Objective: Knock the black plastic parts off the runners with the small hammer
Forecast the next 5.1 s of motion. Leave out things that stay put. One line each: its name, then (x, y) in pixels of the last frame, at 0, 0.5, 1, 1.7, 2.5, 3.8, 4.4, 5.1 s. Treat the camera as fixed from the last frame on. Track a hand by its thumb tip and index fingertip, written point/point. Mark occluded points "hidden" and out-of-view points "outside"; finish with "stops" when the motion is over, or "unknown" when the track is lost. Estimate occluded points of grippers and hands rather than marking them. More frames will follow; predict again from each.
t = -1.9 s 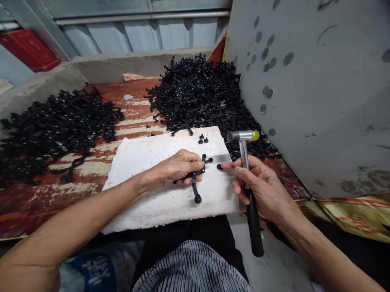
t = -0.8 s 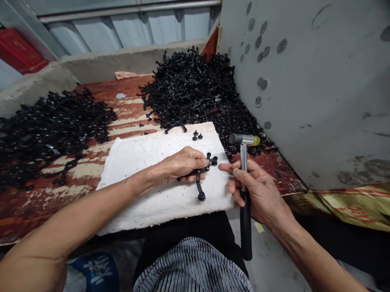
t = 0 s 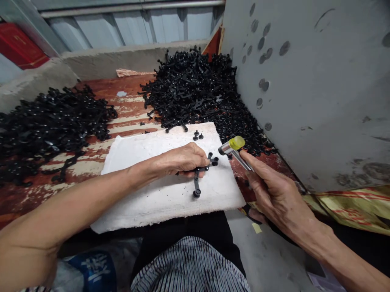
small hammer with yellow tip: (251, 172) (271, 171) (242, 173) (255, 176) (221, 172) (231, 178) stops
black plastic cross-shaped runner: (199, 170) (199, 169) (199, 169) (200, 171) (187, 160) (187, 136) stops
left hand: (209, 165)/(203, 171) (210, 166)/(203, 172) (210, 166)/(204, 174) (210, 167)/(204, 175) (194, 153)/(192, 159) (187, 134)/(183, 134) stops
right hand: (249, 174)/(236, 152) (264, 178)/(263, 142) (249, 184)/(237, 156) (244, 171)/(233, 155) (200, 150)/(208, 153) (215, 152)/(216, 163) stops

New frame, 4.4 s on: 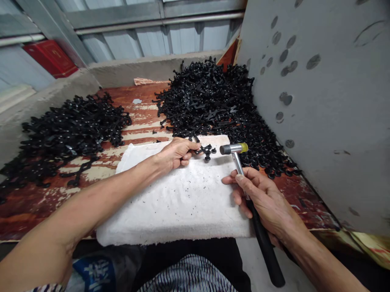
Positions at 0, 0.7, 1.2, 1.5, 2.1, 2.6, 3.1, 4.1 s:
small hammer with yellow tip: (249, 203) (249, 203) (250, 203) (250, 203) (246, 181) (241, 155) (237, 162) (240, 158)
right hand: (233, 172)/(233, 182) (234, 172)/(233, 181) (234, 173)/(235, 182) (234, 172)/(234, 181) (239, 168)/(230, 156) (238, 152)/(224, 132) (235, 162)/(222, 143) (238, 158)/(223, 136)

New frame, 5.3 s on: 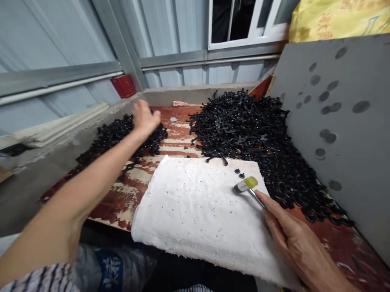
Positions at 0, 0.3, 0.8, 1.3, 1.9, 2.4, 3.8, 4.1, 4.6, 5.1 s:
small hammer with yellow tip: (266, 209) (261, 207) (263, 208) (293, 233) (283, 240) (292, 245) (290, 247) (283, 204) (282, 183) (269, 181)
black plastic cross-shaped runner: (216, 158) (216, 158) (217, 154) (247, 190) (241, 189) (232, 174) stops
left hand: (157, 111)/(154, 107) (202, 145)/(199, 148) (212, 143)/(211, 142) (239, 189)/(235, 181) (243, 181)/(239, 186) (234, 168)/(233, 173) (230, 168)/(232, 172) stops
right hand: (267, 212)/(254, 192) (269, 214)/(254, 191) (270, 214)/(255, 193) (273, 187)/(275, 196) (263, 202)/(263, 210) (272, 205)/(264, 214) (272, 206)/(264, 215) (275, 193)/(261, 178) (278, 179)/(266, 154) (270, 182)/(255, 161)

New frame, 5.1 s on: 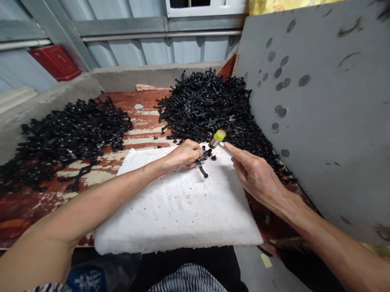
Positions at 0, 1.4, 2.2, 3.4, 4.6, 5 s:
small hammer with yellow tip: (236, 161) (245, 190) (249, 205) stops
black plastic cross-shaped runner: (200, 159) (211, 171) (208, 155) stops
left hand: (200, 154)/(200, 159) (210, 164)/(205, 162) (208, 152)/(202, 150) stops
right hand: (237, 161)/(223, 143) (220, 164)/(227, 170) (233, 169)/(235, 177) stops

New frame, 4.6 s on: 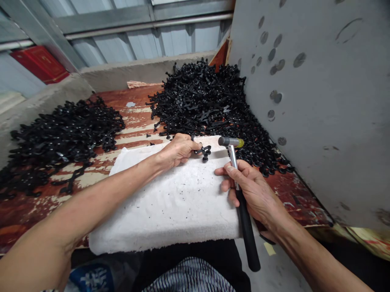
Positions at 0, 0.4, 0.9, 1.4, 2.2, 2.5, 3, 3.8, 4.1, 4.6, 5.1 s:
small hammer with yellow tip: (240, 196) (241, 196) (241, 197) (240, 196) (234, 163) (234, 160) (240, 156) (239, 161) (251, 175) (269, 211) (279, 210)
black plastic cross-shaped runner: (200, 149) (201, 149) (201, 150) (200, 150) (201, 149) (201, 150) (199, 150) (199, 152) (181, 156) (169, 177) (169, 177)
left hand: (202, 146)/(193, 144) (202, 145)/(194, 144) (202, 146)/(194, 145) (202, 146)/(197, 147) (201, 147)/(197, 145) (202, 147)/(197, 145) (202, 149)/(194, 145) (202, 149)/(195, 149) (188, 151)/(183, 155) (180, 143)/(179, 142) (269, 169)/(263, 140)
right hand: (225, 162)/(226, 170) (225, 162)/(226, 170) (224, 162)/(226, 170) (224, 162)/(226, 171) (235, 160)/(220, 141) (232, 158)/(217, 140) (238, 159)/(226, 135) (235, 161)/(223, 139) (238, 164)/(233, 148) (260, 170)/(262, 174) (285, 173)/(280, 176)

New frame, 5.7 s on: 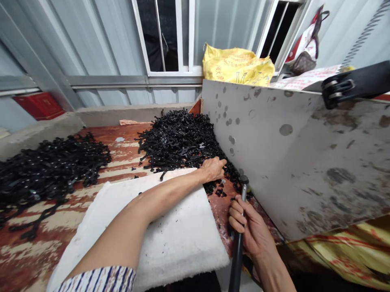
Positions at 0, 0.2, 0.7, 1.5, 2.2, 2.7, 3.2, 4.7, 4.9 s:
small hammer with yellow tip: (239, 227) (240, 230) (236, 225) (224, 195) (227, 203) (231, 210) (251, 213) (236, 194) (235, 195)
handful of small black plastic caps: (219, 171) (216, 172) (181, 198) (180, 192) stops
left hand: (220, 170)/(223, 168) (217, 170)/(218, 168) (199, 179)/(194, 176) (203, 178)/(210, 168) (197, 175)/(204, 166) (169, 176)/(176, 176) (204, 162)/(208, 155) (213, 153)/(214, 152) (206, 149)/(211, 146)
right hand: (238, 199)/(240, 202) (238, 199)/(239, 201) (233, 198)/(236, 198) (213, 180)/(213, 167) unknown

